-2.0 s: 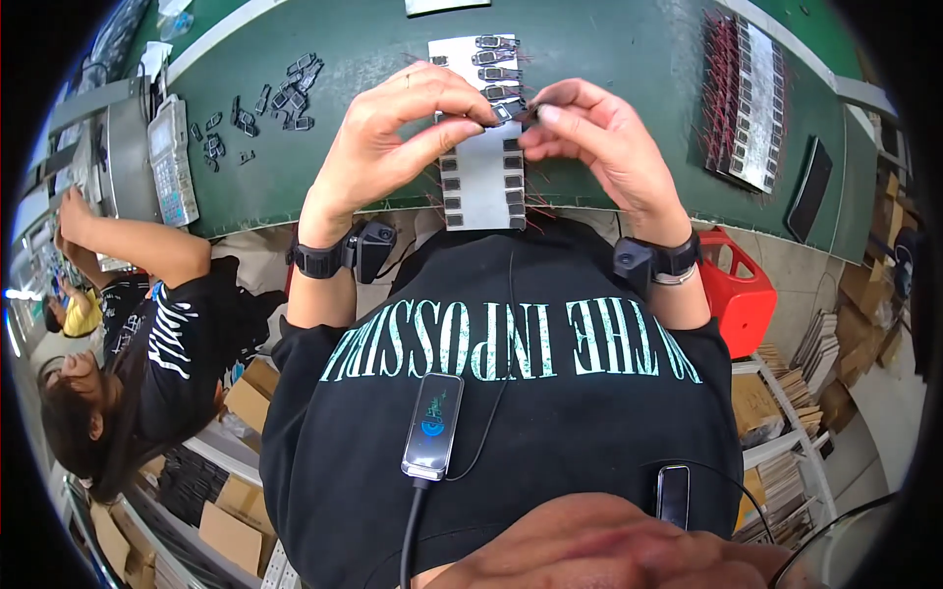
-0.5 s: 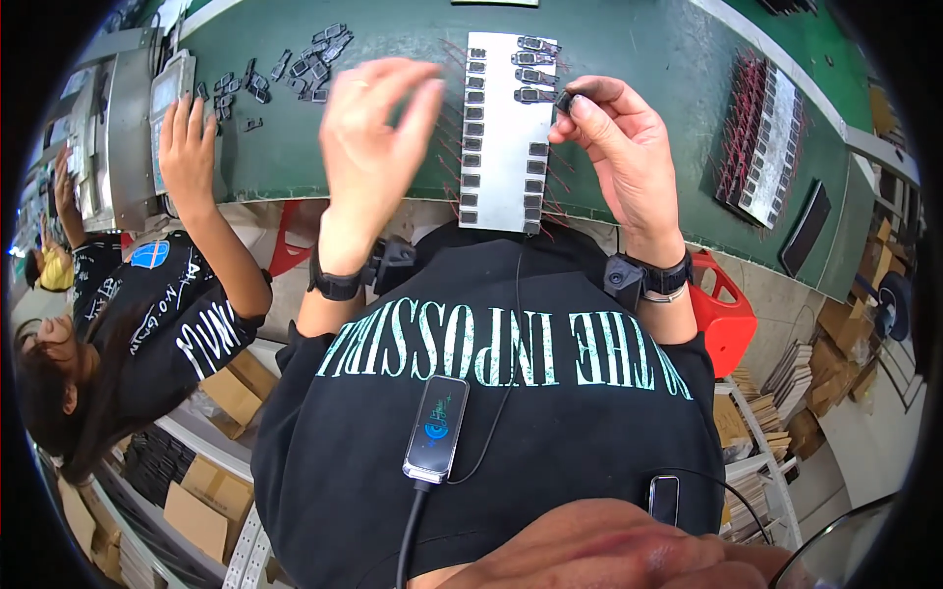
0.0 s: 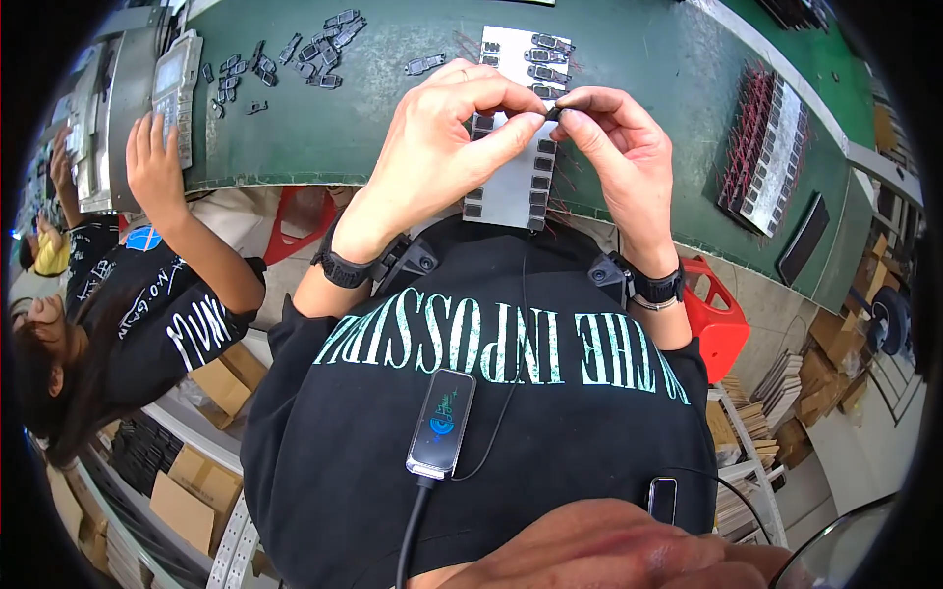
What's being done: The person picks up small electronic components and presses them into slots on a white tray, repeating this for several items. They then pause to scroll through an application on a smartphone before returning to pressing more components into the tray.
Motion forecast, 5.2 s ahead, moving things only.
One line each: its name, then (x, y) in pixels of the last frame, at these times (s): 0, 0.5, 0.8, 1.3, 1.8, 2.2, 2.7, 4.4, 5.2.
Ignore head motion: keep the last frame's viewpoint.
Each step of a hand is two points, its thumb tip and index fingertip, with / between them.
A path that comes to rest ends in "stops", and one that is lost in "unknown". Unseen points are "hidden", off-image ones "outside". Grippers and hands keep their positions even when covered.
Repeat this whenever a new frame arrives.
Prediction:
small black wired speaker: (553, 112) (539, 123) (536, 137) (537, 140) (512, 121) (507, 110) (588, 115) (520, 126) (541, 134)
left hand: (530, 124)/(528, 111) (511, 132)/(509, 125) (507, 122)/(505, 113) (511, 132)/(512, 120) (495, 124)/(492, 121) (490, 103)/(495, 108) (539, 112)/(543, 121) (493, 98)/(494, 91) (520, 125)/(526, 113)
right hand: (570, 120)/(561, 98) (554, 125)/(548, 106) (546, 136)/(534, 122) (552, 135)/(543, 112) (538, 139)/(534, 119) (541, 127)/(538, 109) (604, 118)/(587, 98) (534, 118)/(522, 104) (556, 132)/(554, 111)

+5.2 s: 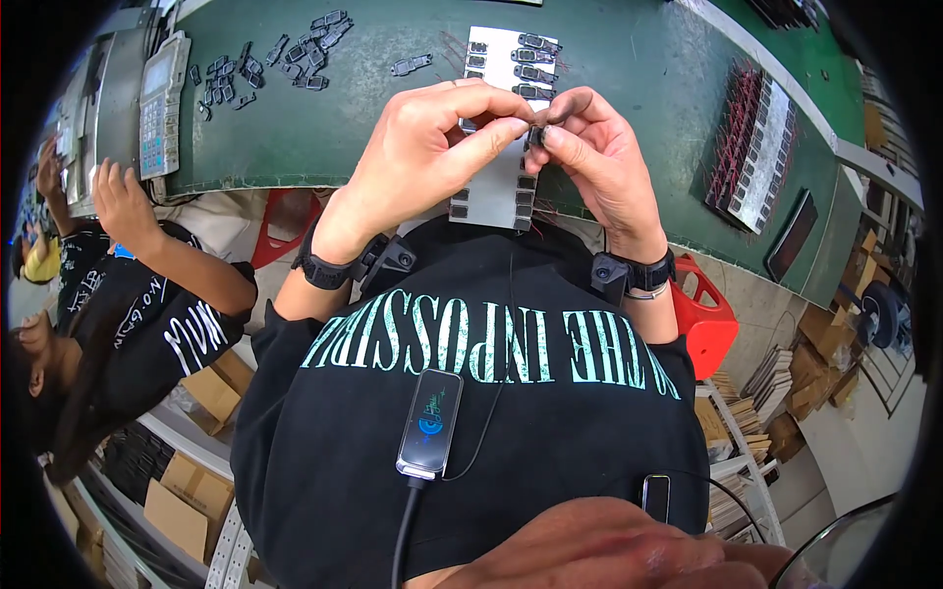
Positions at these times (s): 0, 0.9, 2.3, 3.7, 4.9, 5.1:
black plastic housing: (411, 65) (411, 65) (507, 91) (543, 112) (535, 112) (535, 112)
small black wired speaker: (536, 135) (546, 147) (514, 90) (545, 112) (534, 112) (534, 112)
left hand: (516, 127)/(522, 115) (494, 126)/(497, 129) (495, 107)/(501, 75) (426, 102)/(431, 86) (490, 72)/(500, 56) (495, 80)/(504, 64)
right hand: (552, 134)/(549, 113) (558, 146)/(552, 125) (529, 100)/(527, 79) (567, 125)/(563, 109) (541, 98)/(545, 75) (549, 102)/(551, 80)

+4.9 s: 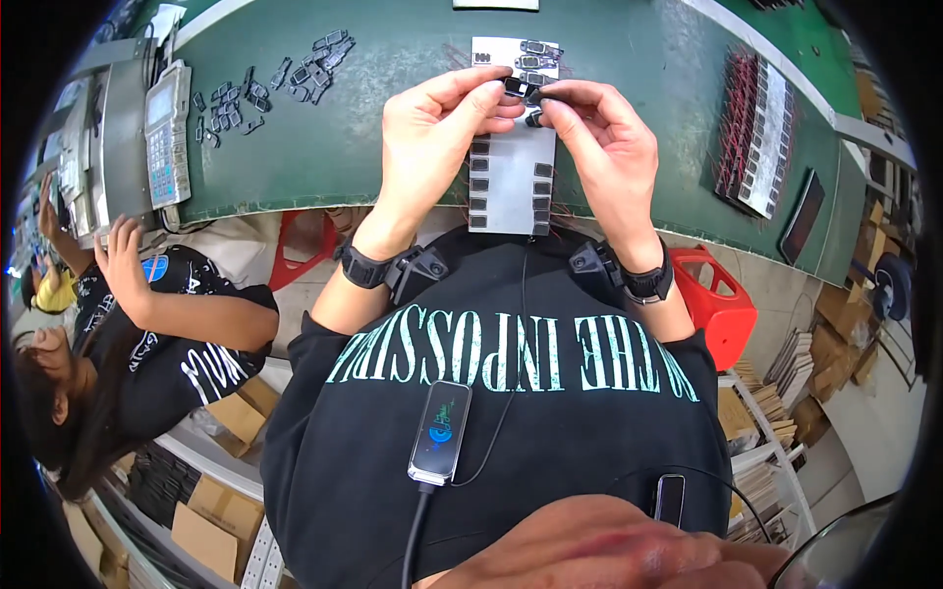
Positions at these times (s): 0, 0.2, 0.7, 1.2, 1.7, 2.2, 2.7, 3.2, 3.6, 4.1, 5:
black plastic housing: (517, 87) (519, 89) (529, 100) (534, 107) (415, 78) (409, 71) (409, 71) (409, 71) (409, 71) (453, 72) (538, 113)
small black wired speaker: (536, 96) (539, 97) (540, 108) (541, 114) (597, 134) (591, 156) (572, 155) (538, 119) (547, 111) (511, 99) (548, 117)
left hand: (498, 86)/(505, 69) (503, 94)/(509, 77) (519, 110)/(522, 99) (523, 115)/(525, 110) (421, 91)/(421, 78) (560, 151)/(578, 136) (558, 146)/(552, 142) (474, 126)/(471, 133) (374, 99)/(360, 85) (431, 93)/(425, 62) (526, 124)/(533, 99)
right hand: (549, 108)/(550, 85) (557, 111)/(557, 90) (559, 119)/(553, 101) (558, 125)/(555, 107) (607, 134)/(585, 118) (607, 153)/(574, 141) (586, 148)/(553, 139) (552, 117)/(535, 104) (557, 114)/(543, 99) (529, 103)/(521, 85) (552, 119)/(551, 95)

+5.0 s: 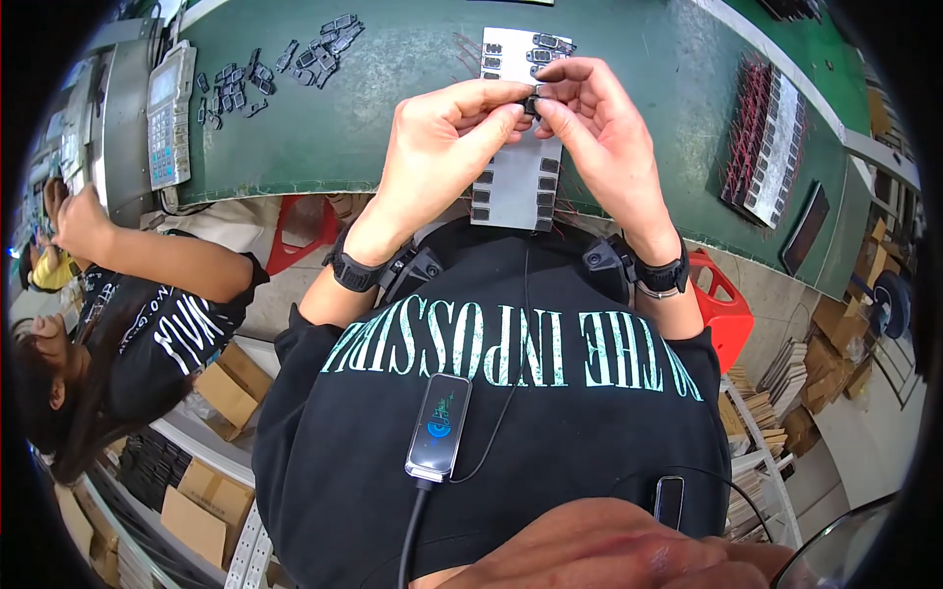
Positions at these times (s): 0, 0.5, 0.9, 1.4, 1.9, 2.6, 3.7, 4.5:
black plastic housing: (530, 105) (542, 136) (549, 137) (545, 129) (545, 129) (545, 129) (545, 129) hidden
small black wired speaker: (535, 106) (543, 137) (549, 137) (542, 130) (542, 130) (542, 130) (542, 130) hidden
black plastic housing: hidden hidden hidden hidden (384, 44) (487, 88) (523, 88) (387, 75)
small black wired speaker: (550, 165) (550, 165) (550, 165) (550, 165) (553, 166) (563, 155) (593, 123) (577, 145)
left hand: (512, 112)/(521, 89) (515, 130)/(511, 117) unknown
right hand: (539, 108)/(539, 85) (564, 144)/(566, 133) (572, 147)/(569, 132) (565, 167)/(563, 151) (558, 170)/(558, 155) (567, 170)/(568, 151) (601, 132)/(587, 116) (592, 148)/(553, 131)

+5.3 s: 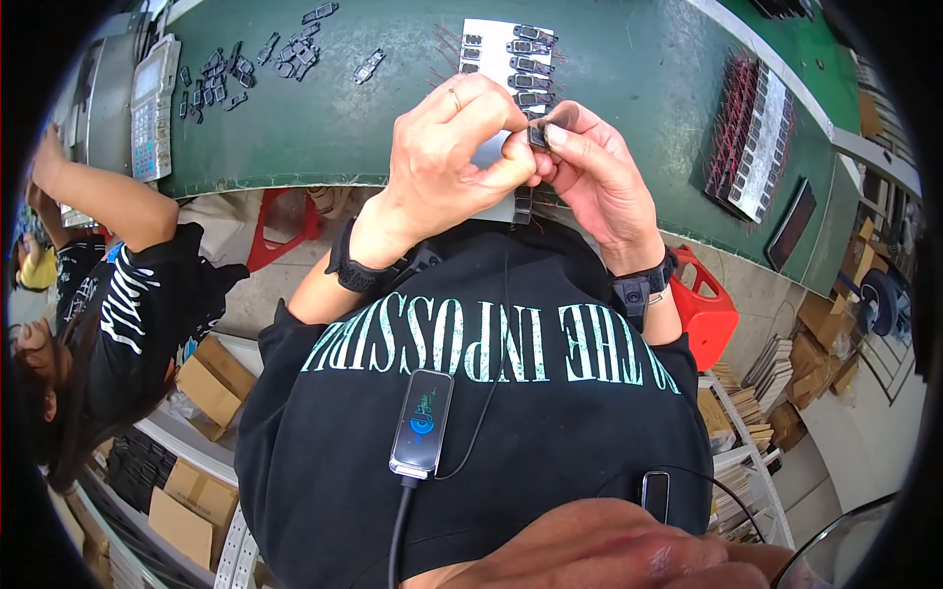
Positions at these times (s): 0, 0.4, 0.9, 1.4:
small black wired speaker: (538, 135) (533, 148) (492, 101) (482, 75)
left hand: (515, 132)/(508, 130) (507, 147)/(510, 136) (461, 107)/(459, 96) (431, 93)/(423, 88)
right hand: (554, 129)/(539, 126) (552, 138)/(526, 135) (506, 97)/(493, 90) (488, 70)/(477, 65)

